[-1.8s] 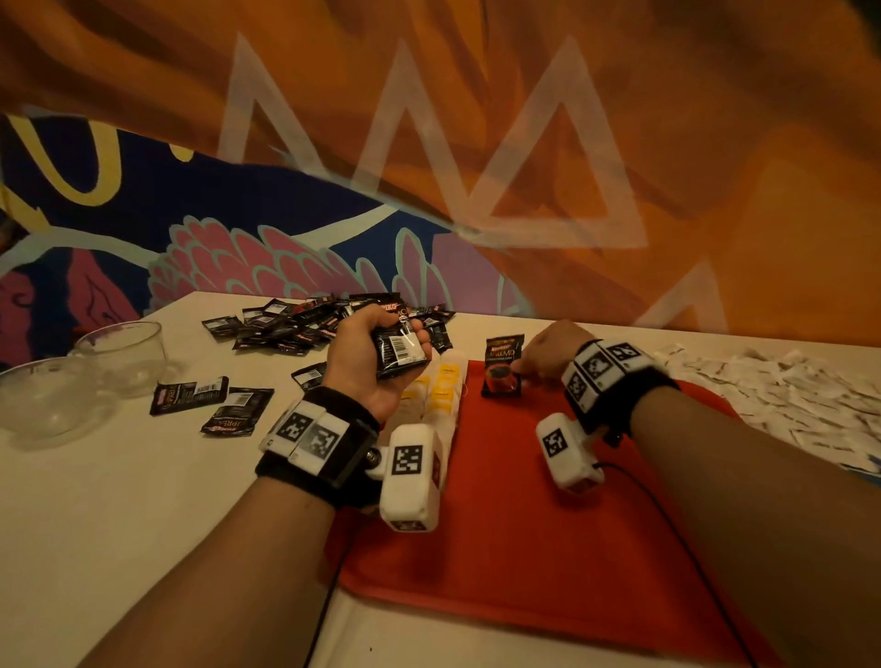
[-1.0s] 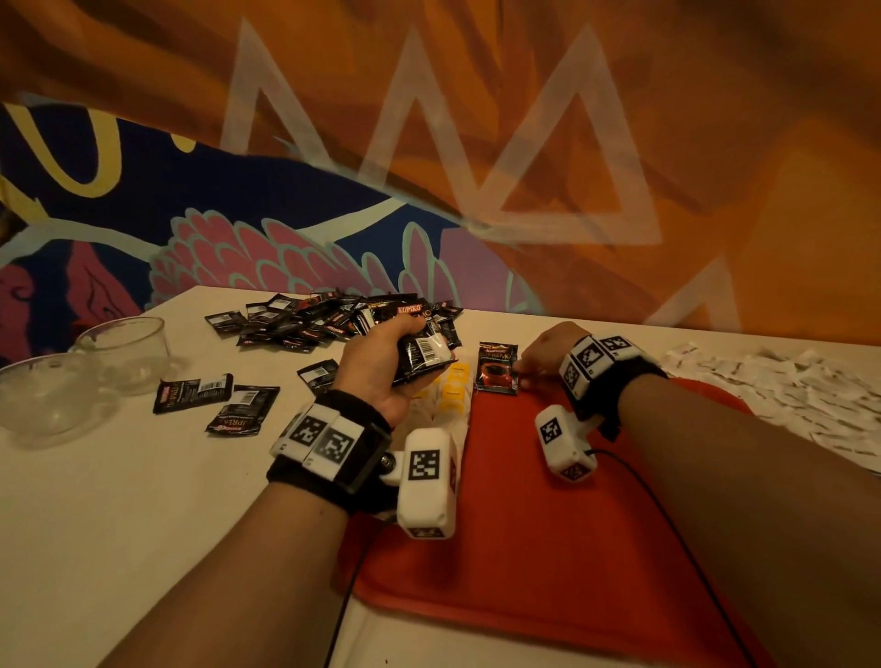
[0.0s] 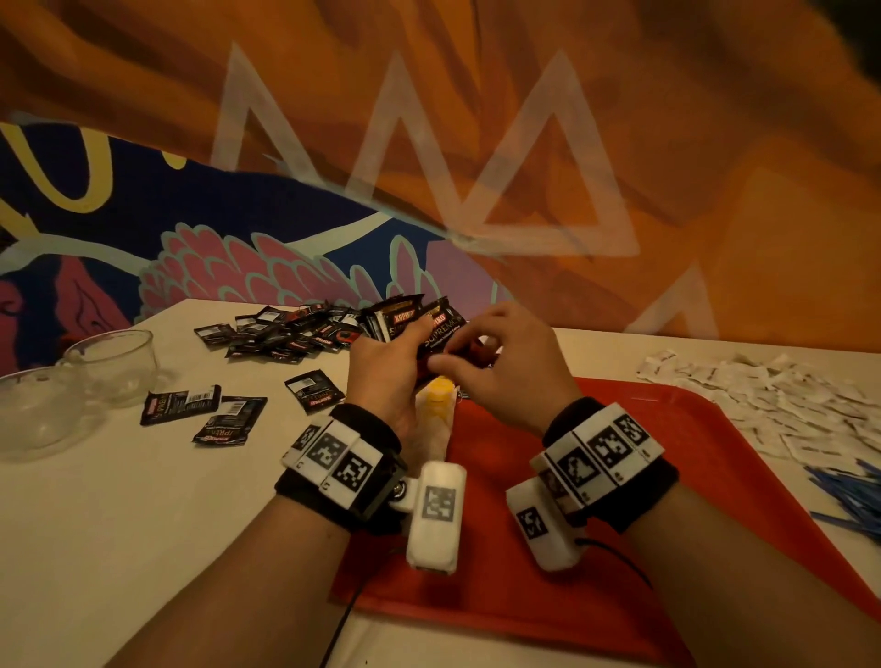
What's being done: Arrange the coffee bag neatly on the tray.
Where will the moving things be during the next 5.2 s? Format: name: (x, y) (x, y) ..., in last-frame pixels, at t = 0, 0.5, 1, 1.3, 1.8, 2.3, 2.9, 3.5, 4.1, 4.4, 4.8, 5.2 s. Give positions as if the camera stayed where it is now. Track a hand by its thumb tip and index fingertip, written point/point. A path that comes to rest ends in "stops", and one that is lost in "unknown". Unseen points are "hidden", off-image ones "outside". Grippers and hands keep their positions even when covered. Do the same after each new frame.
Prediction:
black coffee sachet: (445, 328) (452, 350) (444, 355) (500, 349) (523, 379) (518, 381) (517, 393) stops
black coffee sachet: hidden hidden hidden (406, 359) (407, 358) (407, 362) (422, 360) (427, 351) (438, 350) (484, 369) (481, 379) (478, 384)
stack of black coffee sachets: (395, 318) (403, 324) (405, 322) (388, 327) (388, 326) (388, 328) (399, 329) (382, 325) (387, 339) (389, 359) stops
left hand: (432, 318)/(434, 319) (437, 327)/(435, 324) (444, 326)/(442, 323) (413, 314)/(420, 325) (414, 319)/(421, 323) (417, 322)/(423, 329) (425, 329)/(421, 335) (423, 325)/(422, 328) (417, 323)/(417, 333) (391, 316)/(394, 323) stops
right hand: (433, 357)/(449, 346) (460, 372)/(460, 356) (457, 366)/(459, 363) (510, 354)/(514, 350) (530, 385)/(543, 388) (531, 388)/(544, 391) (451, 341)/(460, 344) (434, 369)/(434, 359) (451, 362)/(447, 356) (498, 380)/(504, 378) (489, 386)/(504, 391) (483, 386)/(504, 384)

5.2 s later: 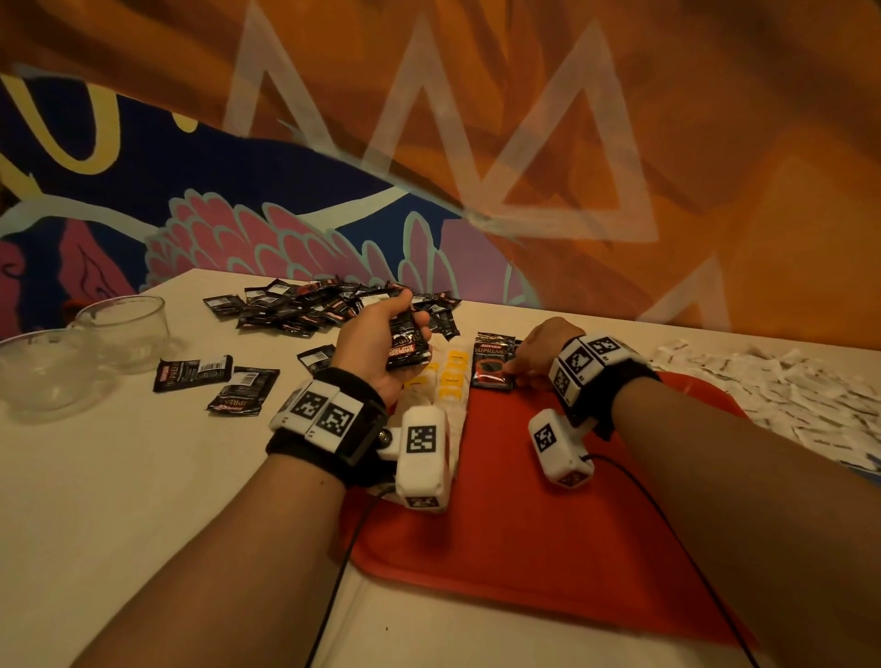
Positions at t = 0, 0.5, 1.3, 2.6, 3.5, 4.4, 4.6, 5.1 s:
black coffee sachet: hidden (425, 348) (459, 327) (457, 325) (537, 349) (530, 372) (531, 371) (539, 379)
stack of black coffee sachets: (405, 339) (411, 318) (395, 305) (400, 289) (404, 307) (407, 317) (408, 316) (425, 304)
left hand: (414, 297)/(418, 303) (433, 303)/(433, 312) (434, 306)/(434, 308) (437, 286)/(414, 288) (418, 284)/(424, 290) (422, 289)/(428, 293) (421, 289)/(428, 294) (453, 298)/(451, 302)
right hand: (497, 367)/(517, 366) (462, 323)/(477, 326) (486, 324)/(461, 312) (462, 345)/(466, 340) (548, 361)/(554, 361) (541, 378)/(554, 383) (537, 372)/(554, 380) (476, 324)/(485, 325)

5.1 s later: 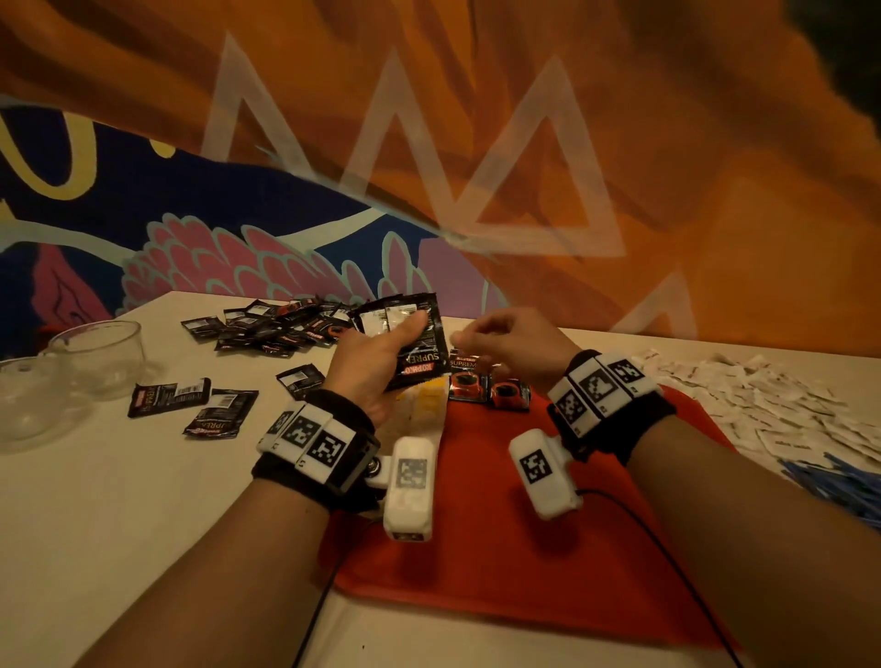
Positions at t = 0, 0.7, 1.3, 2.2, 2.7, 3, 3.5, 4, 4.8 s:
black coffee sachet: (421, 355) (456, 347) (466, 336) (486, 348) (458, 353) (479, 335) (467, 381) (465, 383) (473, 390)
stack of black coffee sachets: (399, 322) (400, 322) (394, 305) (410, 304) (400, 305) (370, 310) (367, 314) (370, 318) (384, 337)
left hand: (426, 316)/(425, 320) (437, 319)/(445, 320) (439, 309)/(436, 294) (456, 308)/(449, 302) (444, 310)/(438, 308) (396, 296)/(402, 304) (391, 305)/(398, 306) (393, 308)/(400, 310) (381, 313)/(406, 313)
right hand: (450, 341)/(459, 342) (467, 342)/(450, 329) (471, 353)/(472, 347) (484, 313)/(474, 320) (458, 374)/(464, 374) (490, 354)/(491, 358) (478, 387)/(493, 389) (476, 393)/(493, 388) (492, 383)/(496, 378)

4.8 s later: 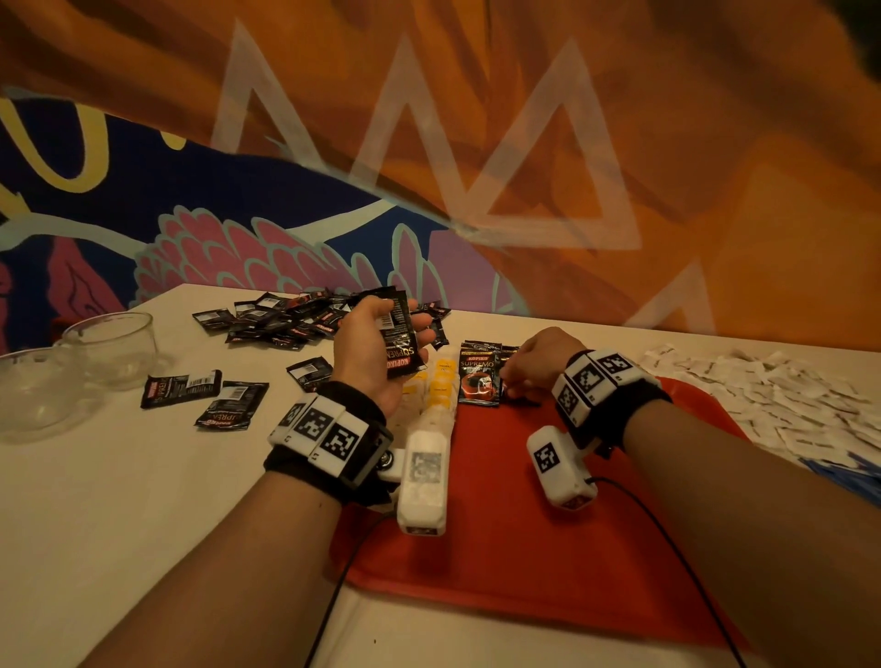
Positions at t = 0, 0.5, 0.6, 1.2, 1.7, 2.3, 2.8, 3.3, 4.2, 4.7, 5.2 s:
black coffee sachet: hidden (438, 311) (447, 316) (473, 321) (482, 330) (459, 342) (478, 332) (529, 380) (520, 385) (523, 394) (523, 394)
black coffee sachet: hidden hidden hidden hidden hidden hidden hidden hidden (428, 353) (478, 358) (463, 320)
stack of black coffee sachets: (395, 329) (439, 347) (450, 358) (403, 301) (411, 299) (400, 295) (399, 301) (400, 312) (419, 320) (451, 322) (415, 302)
left hand: (392, 305)/(418, 305) (456, 316)/(456, 314) (465, 316)/(467, 319) (447, 301)/(444, 295) (458, 300)/(454, 296) (446, 292)/(440, 292) (436, 293)/(435, 295) (427, 299)/(429, 304) (427, 314)/(444, 313) (486, 324)/(480, 321) (462, 290)/(463, 287)
right hand: (504, 377)/(508, 372) (469, 332)/(474, 321) (472, 339)/(479, 327) (491, 321)/(499, 310) (484, 345)/(483, 329) (484, 351)/(485, 346) (493, 346)/(488, 341) (540, 387)/(551, 393) (527, 378)/(550, 389) (479, 355)/(487, 350) (465, 349)/(475, 334)

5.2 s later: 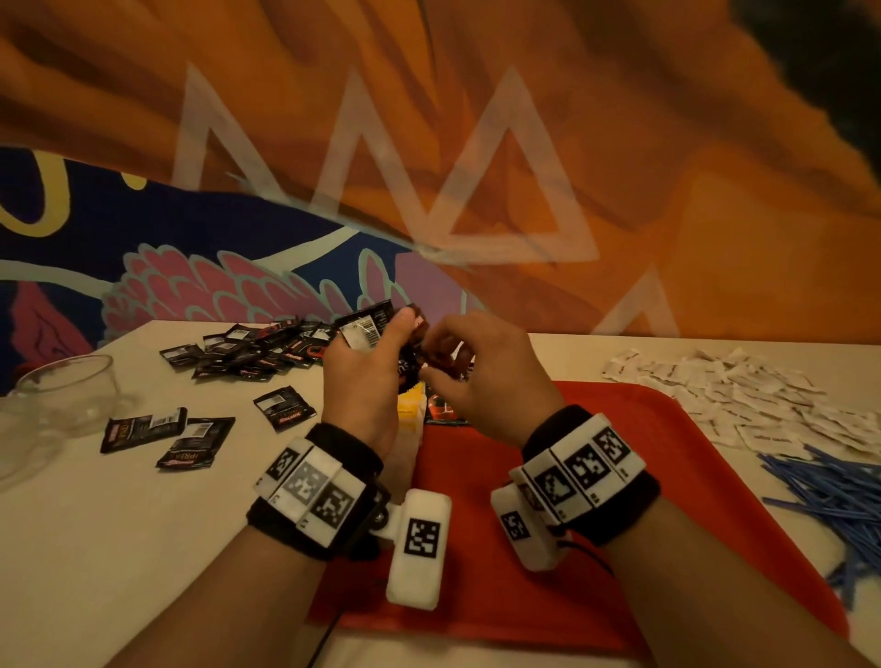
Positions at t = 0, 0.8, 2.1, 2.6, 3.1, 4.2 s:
black coffee sachet: (414, 344) (428, 359) (445, 401) (444, 402) (441, 409) (441, 409)
black coffee sachet: hidden hidden (361, 361) (364, 362) (414, 348) (424, 361)
left hand: (412, 315)/(413, 312) (407, 318)/(408, 321) (356, 325)/(364, 328) (358, 332)/(365, 331) (388, 307)/(398, 321) (411, 335)/(410, 319)
right hand: (417, 373)/(426, 357) (443, 364)/(441, 358) (449, 400)/(474, 393) (450, 398)/(478, 393) (424, 361)/(426, 348) (442, 371)/(444, 367)

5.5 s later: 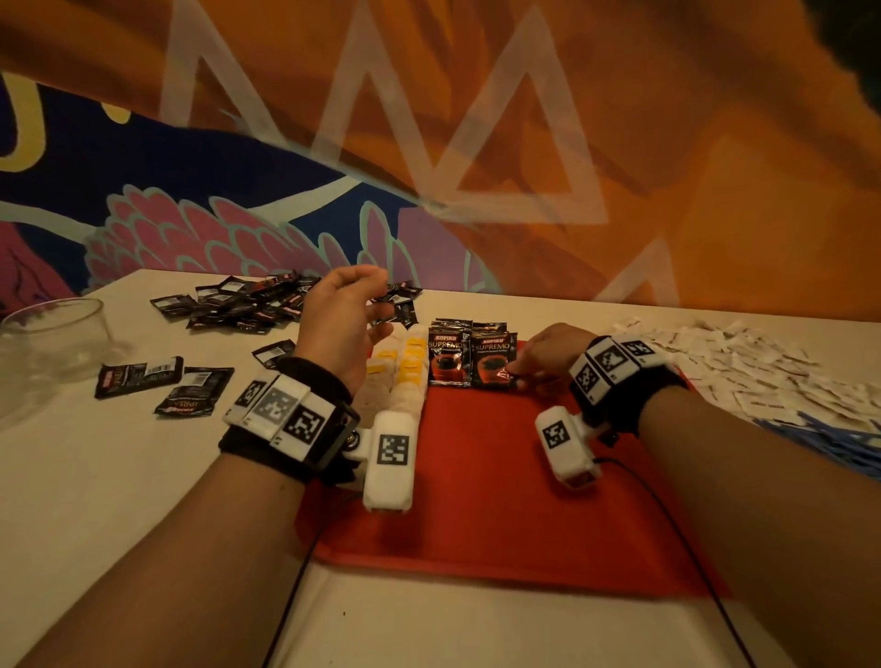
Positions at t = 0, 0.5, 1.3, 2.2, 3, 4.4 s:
bunch of black coffee sachets: hidden hidden (263, 310) (275, 308) (184, 440) (190, 493)
left hand: (383, 274)/(382, 266) (386, 278)/(384, 268) (206, 399)/(225, 356) (294, 344)/(276, 318) (148, 475)/(176, 374) (217, 489)/(192, 475)
right hand: (510, 370)/(512, 376) (505, 362)/(521, 369) (379, 346)/(395, 341) (353, 340)/(370, 337) (251, 426)/(254, 386) (220, 447)/(242, 433)

